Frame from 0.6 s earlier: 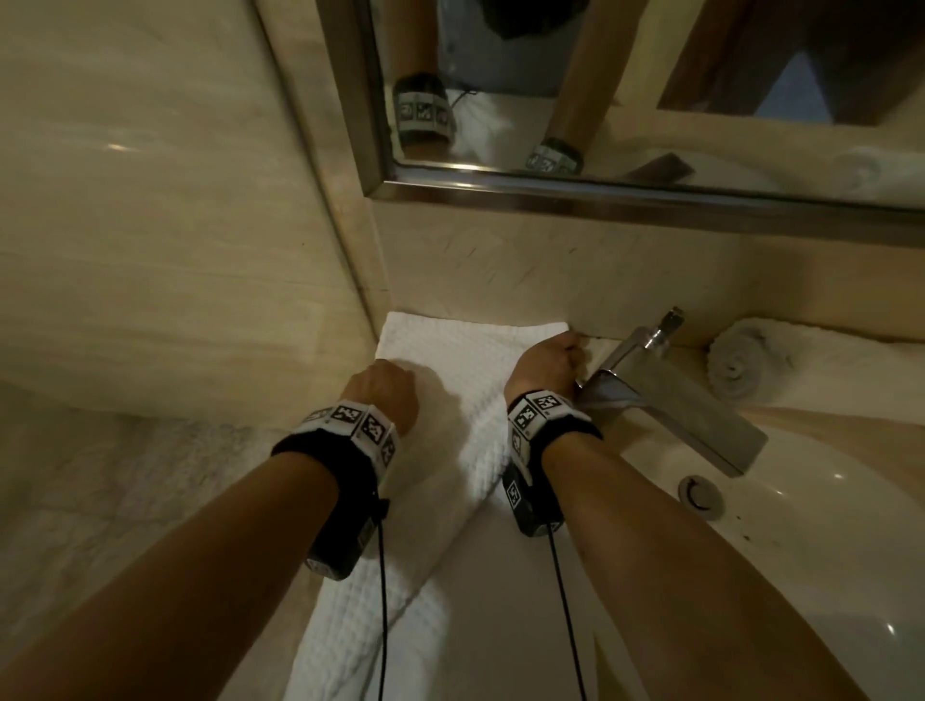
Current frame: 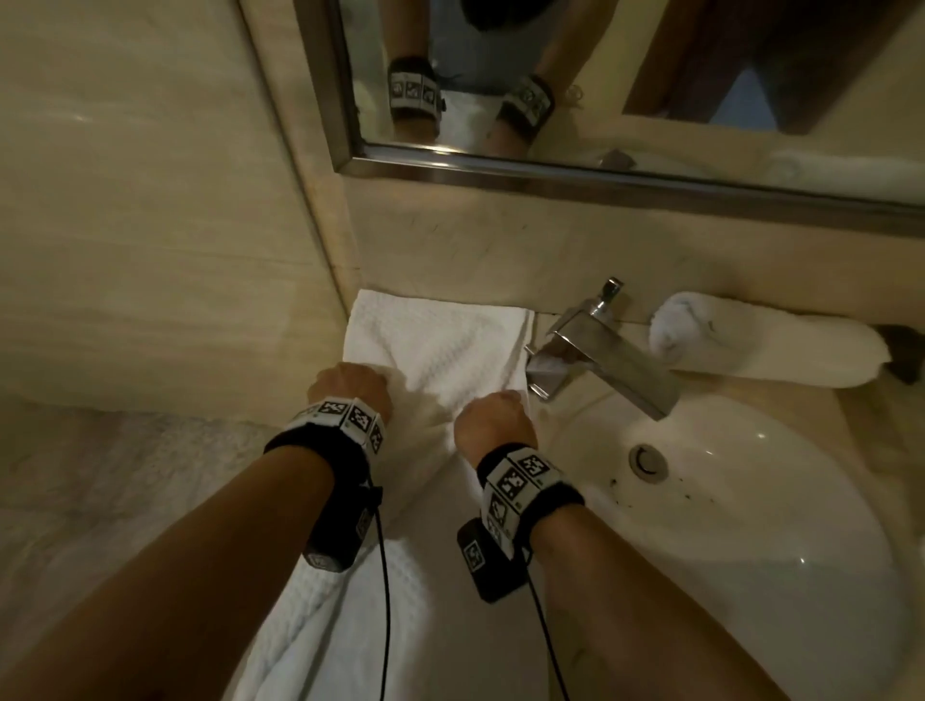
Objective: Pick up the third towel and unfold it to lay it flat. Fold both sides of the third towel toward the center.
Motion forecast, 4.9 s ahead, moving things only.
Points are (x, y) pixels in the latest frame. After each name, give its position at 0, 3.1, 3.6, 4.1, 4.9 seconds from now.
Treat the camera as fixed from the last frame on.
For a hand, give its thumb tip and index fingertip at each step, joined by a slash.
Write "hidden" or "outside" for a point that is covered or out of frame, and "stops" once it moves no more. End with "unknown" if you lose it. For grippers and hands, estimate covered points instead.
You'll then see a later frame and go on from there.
white textured towel: (426, 491) (391, 681) outside outside outside
left hand: (380, 384)/(377, 385) outside outside outside outside
right hand: (475, 411)/(487, 408) outside outside outside outside

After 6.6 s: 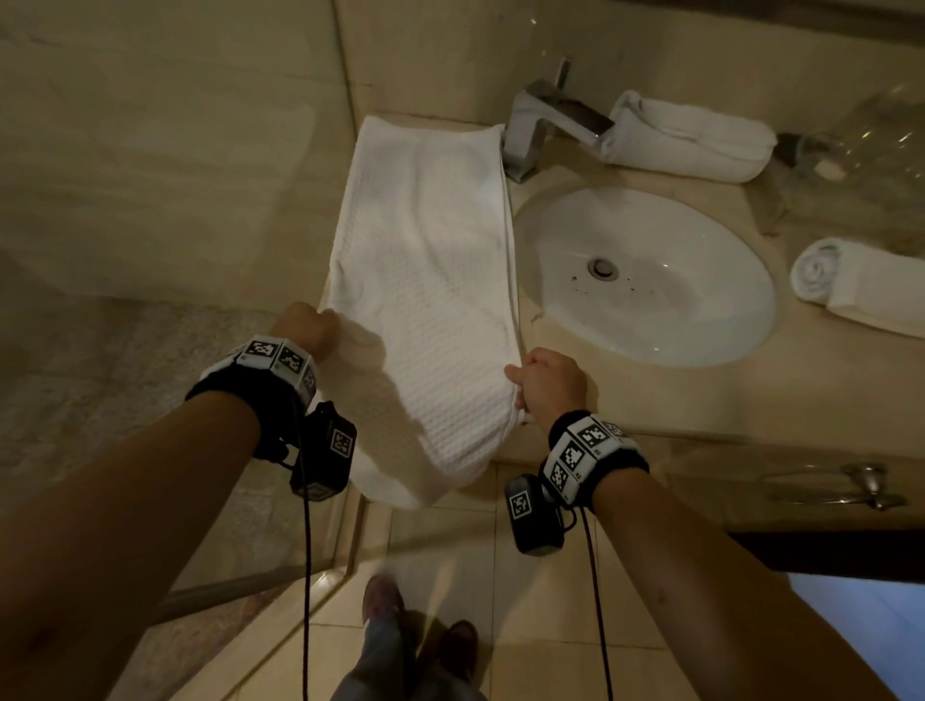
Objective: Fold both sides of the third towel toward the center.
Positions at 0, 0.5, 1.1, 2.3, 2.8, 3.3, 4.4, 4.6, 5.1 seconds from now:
white textured towel: (426, 308) (428, 298) (421, 295) (426, 253) (425, 239) (425, 224) (420, 276) (413, 284) (415, 308)
left hand: (330, 310)/(309, 325) (350, 308)/(333, 326) (357, 265)/(331, 278) (363, 152)/(340, 176) (371, 130)/(358, 139) (373, 113)/(362, 116) (398, 257)/(379, 228) (387, 283)/(363, 257) (339, 382)/(295, 383)
right hand: (510, 372)/(522, 383) (500, 323)/(513, 332) (497, 285)/(510, 300) (498, 192)/(507, 197) (478, 146)/(497, 133) (487, 120)/(487, 131) (437, 255)/(442, 233) (439, 290)/(447, 277) (486, 398)/(512, 394)

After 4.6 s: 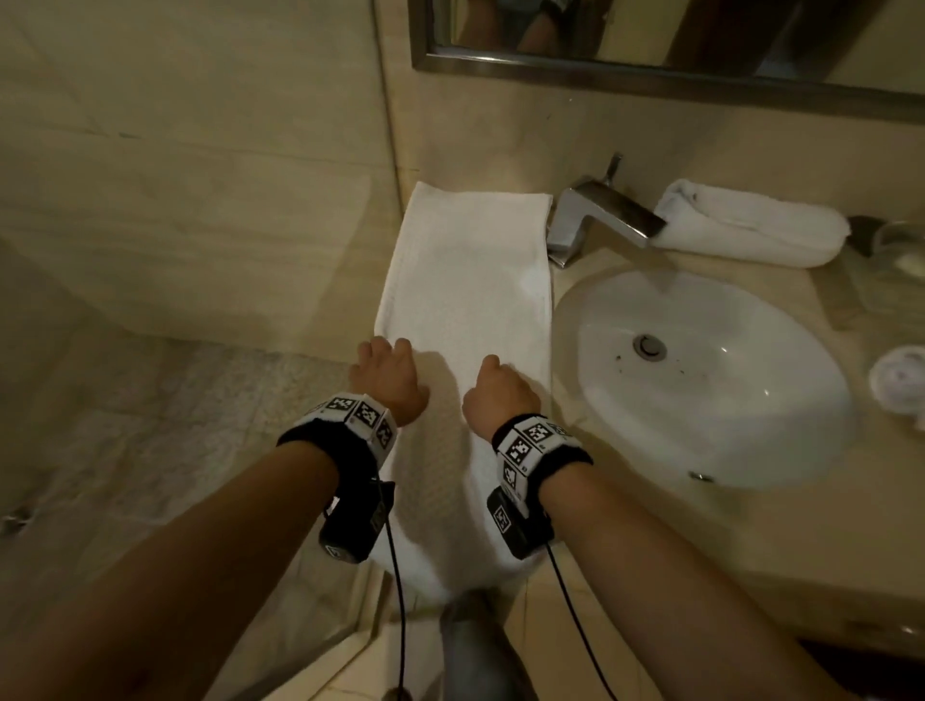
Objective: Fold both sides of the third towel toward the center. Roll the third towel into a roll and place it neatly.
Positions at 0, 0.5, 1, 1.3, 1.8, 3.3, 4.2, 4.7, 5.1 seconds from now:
white textured towel: (451, 383) (452, 415) (450, 420) (451, 429) (450, 425) (445, 451) stops
left hand: (425, 383)/(403, 353) (371, 485)/(328, 479) (365, 511)/(345, 517) (370, 509)/(365, 502) (364, 539)/(361, 517) (357, 626)/(339, 616) (352, 662)/(334, 676) (343, 658)/(344, 656) (361, 675)/(358, 656)
right hand: (477, 392)/(486, 374) (522, 518)/(550, 510) (511, 549)/(542, 542) (539, 541)/(547, 550) (542, 546)/(567, 544) (528, 635)/(527, 630) (518, 661)/(517, 668) (518, 641)/(517, 639) (512, 653)/(518, 645)

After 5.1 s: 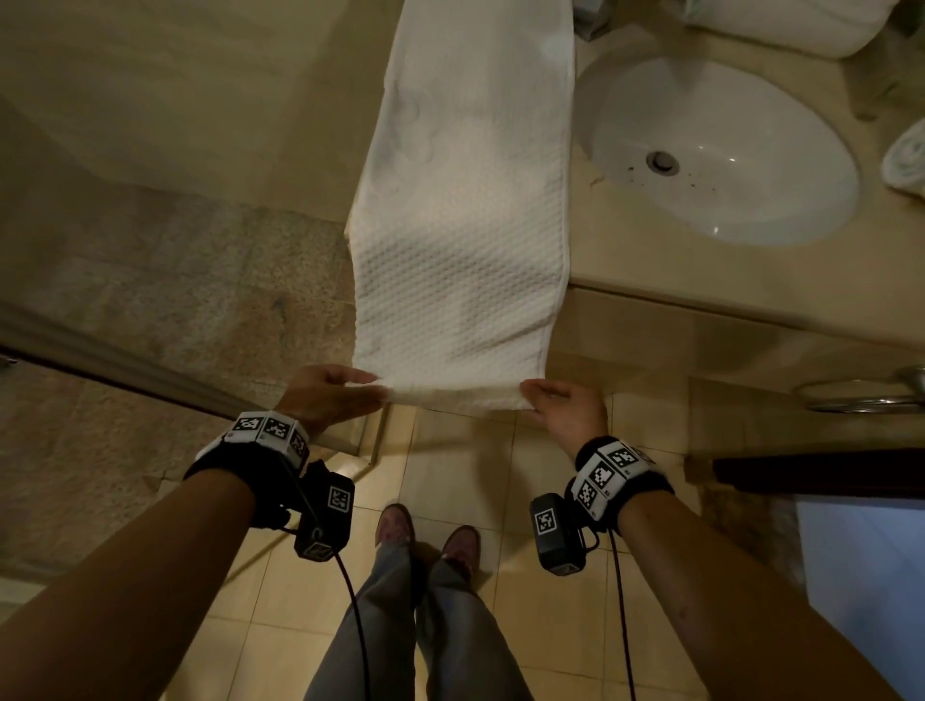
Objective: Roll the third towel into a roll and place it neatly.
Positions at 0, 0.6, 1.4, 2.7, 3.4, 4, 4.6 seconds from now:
white textured towel: (465, 195) (468, 192) (466, 189) (469, 166) (470, 151) (470, 141) (470, 129)
left hand: (381, 395)/(377, 385) (373, 365)/(366, 375) (368, 385)/(372, 352) (376, 317)/(365, 311) (362, 284)/(356, 291) (368, 249)/(355, 252) (375, 273)/(360, 246)
right hand: (520, 386)/(524, 383) (523, 380)/(529, 380) (515, 391)/(515, 364) (533, 329)/(528, 322) (523, 308)/(533, 310) (534, 278)/(543, 282) (529, 286)/(549, 268)

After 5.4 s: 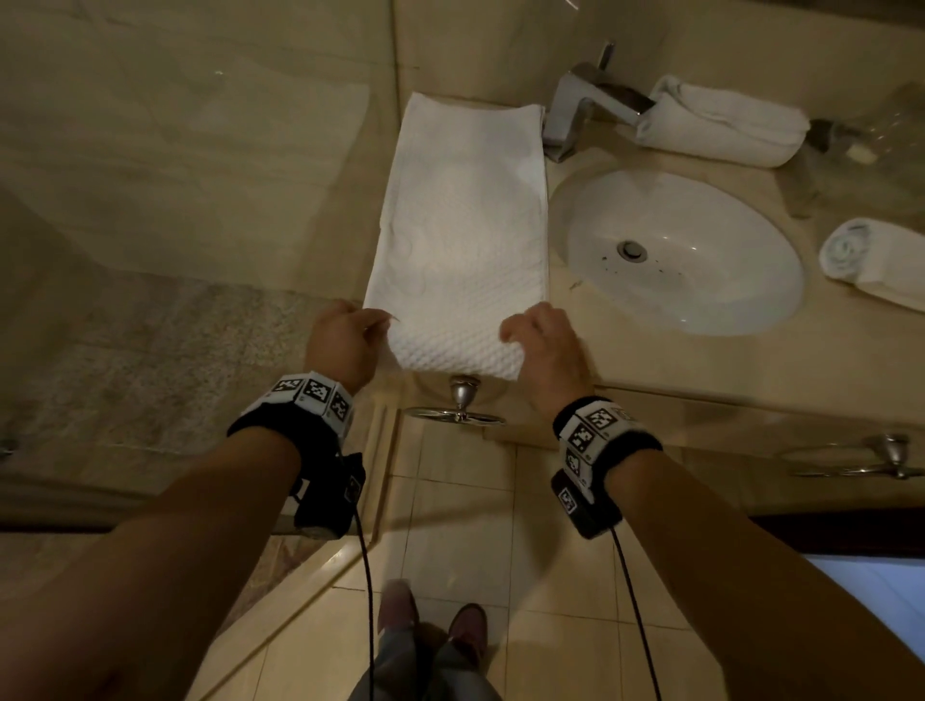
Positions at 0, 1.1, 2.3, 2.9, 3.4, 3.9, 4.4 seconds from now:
white textured towel: (462, 243) (464, 226) (467, 204) (469, 188) (472, 193) (472, 188) (477, 202)
left hand: (382, 326)/(385, 321) (454, 367)/(435, 296) (463, 300)/(441, 283) (457, 294)/(454, 261) (451, 285)/(446, 257) (457, 264)/(448, 240) (450, 287)/(452, 265)
right hand: (522, 351)/(501, 336) (463, 359)/(479, 300) (464, 306)/(460, 276) (460, 293)/(466, 250) (453, 282)/(464, 251) (479, 280)/(467, 231) (466, 275)/(473, 266)

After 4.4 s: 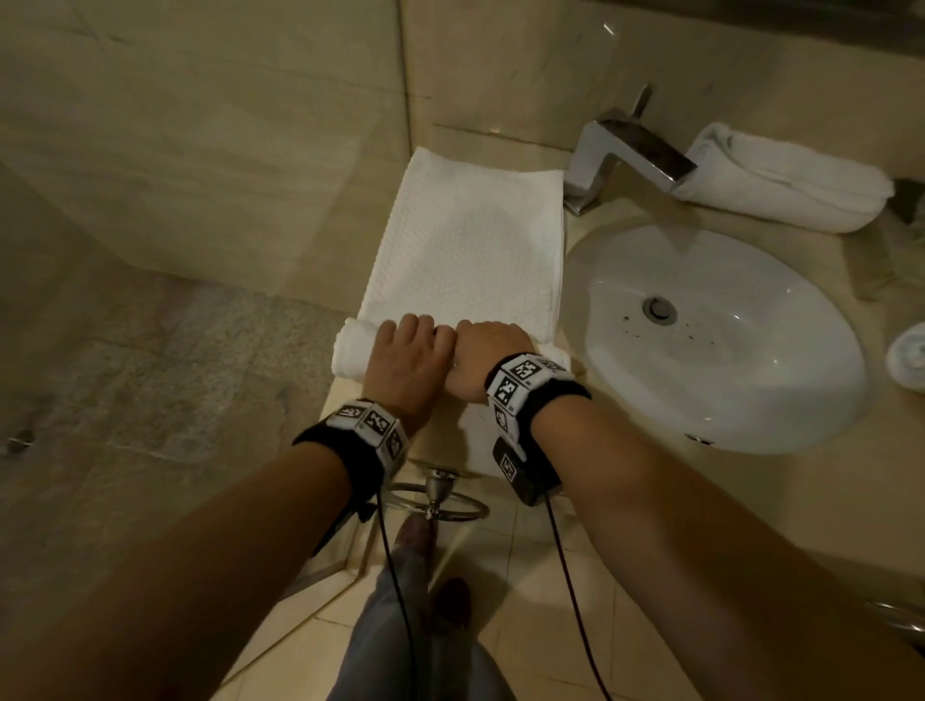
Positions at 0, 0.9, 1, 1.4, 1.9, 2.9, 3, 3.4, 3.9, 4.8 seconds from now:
white textured towel: (470, 278) (469, 263) (468, 261) (468, 249) (469, 239) (469, 230) (468, 231) (472, 231) (471, 232) (475, 244)
left hand: (431, 372)/(435, 347) (445, 366)/(449, 316) (448, 359)/(451, 307) (449, 337)/(456, 303) (465, 344)/(462, 287) (456, 315)/(460, 271) (463, 316)/(467, 265) (449, 320)/(469, 288) (464, 321)/(466, 258) (461, 326)/(472, 287)
right hand: (449, 362)/(460, 348) (447, 345)/(465, 319) (448, 341)/(464, 319) (464, 360)/(463, 300) (456, 325)/(467, 294) (460, 314)/(467, 283) (464, 313)/(472, 288) (464, 311)/(470, 266) (468, 306)/(475, 263) (470, 321)/(475, 265)

